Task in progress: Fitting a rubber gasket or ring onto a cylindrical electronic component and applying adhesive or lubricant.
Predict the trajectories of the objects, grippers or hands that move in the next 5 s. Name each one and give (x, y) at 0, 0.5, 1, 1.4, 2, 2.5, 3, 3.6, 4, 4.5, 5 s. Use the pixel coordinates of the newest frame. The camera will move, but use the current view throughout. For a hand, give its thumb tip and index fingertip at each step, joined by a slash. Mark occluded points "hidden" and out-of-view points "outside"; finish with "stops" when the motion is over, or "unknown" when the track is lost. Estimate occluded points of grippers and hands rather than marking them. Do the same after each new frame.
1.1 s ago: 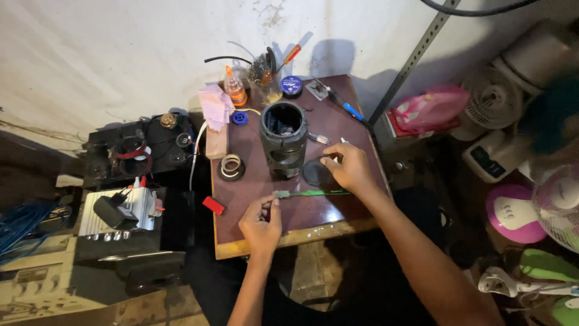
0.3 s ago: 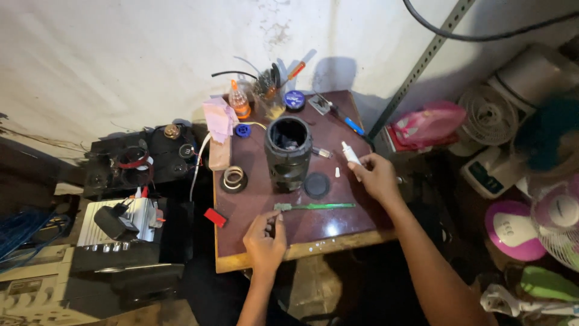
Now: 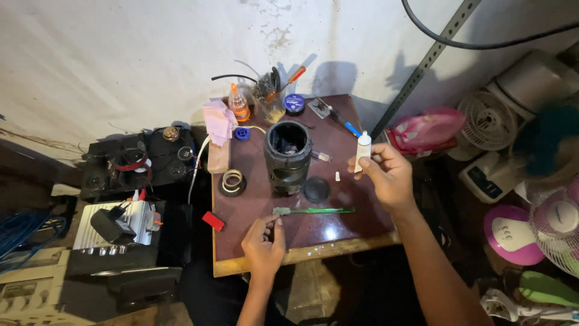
white glue tube: (363, 151) (366, 162) (351, 172) (294, 219) (232, 238) (223, 242) (230, 239) (296, 239) (310, 242) (308, 249) (316, 245)
pink cloth: (219, 120) (219, 120) (219, 120) (219, 120) (204, 110) (180, 109) (213, 215) (293, 212) (323, 196) (328, 210) (320, 205)
left hand: (276, 222)/(279, 217) (276, 222)/(278, 218) (275, 222)/(280, 219) (292, 223)/(301, 222) (230, 239)/(242, 228) (222, 245)/(235, 234) (231, 241)/(240, 263) (293, 227)/(296, 256) (308, 230)/(316, 254) (307, 233)/(322, 249) (313, 237)/(334, 242)
right hand: (361, 159)/(361, 156) (362, 173)/(359, 163) (345, 179)/(345, 170) (298, 229)/(296, 222) (190, 137)/(185, 121) (189, 120)/(187, 117) (244, 217)/(245, 220) (307, 213)/(315, 222) (347, 191)/(342, 203) (334, 223)/(339, 227) (347, 215)/(341, 213)

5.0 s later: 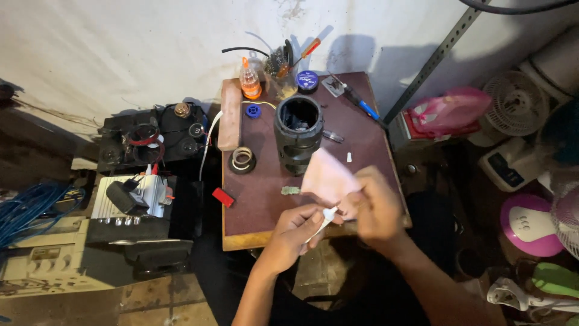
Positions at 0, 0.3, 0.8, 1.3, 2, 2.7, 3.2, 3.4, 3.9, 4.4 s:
white glue tube: (324, 221) (296, 217) (290, 209) (305, 200) (343, 147) (312, 79) (300, 74) stops
pink cloth: (329, 180) (393, 132) (376, 164) (371, 176) stops
left hand: (321, 213)/(342, 220) (292, 208)/(314, 213) (284, 201)/(306, 202) (301, 195)/(318, 188) (308, 167)/(292, 140) (326, 125)/(280, 97) (326, 123)/(278, 100) (324, 125)/(273, 95) (325, 124)/(269, 92) (325, 123)/(280, 97)
right hand: (356, 193)/(350, 191) (409, 135)/(405, 135) (389, 170)/(390, 178) (403, 177)/(410, 181) (354, 155)/(347, 145) (314, 71)/(313, 65) (299, 62)/(297, 63) (300, 60)/(297, 63) (302, 60)/(298, 63) (297, 65)/(296, 66)

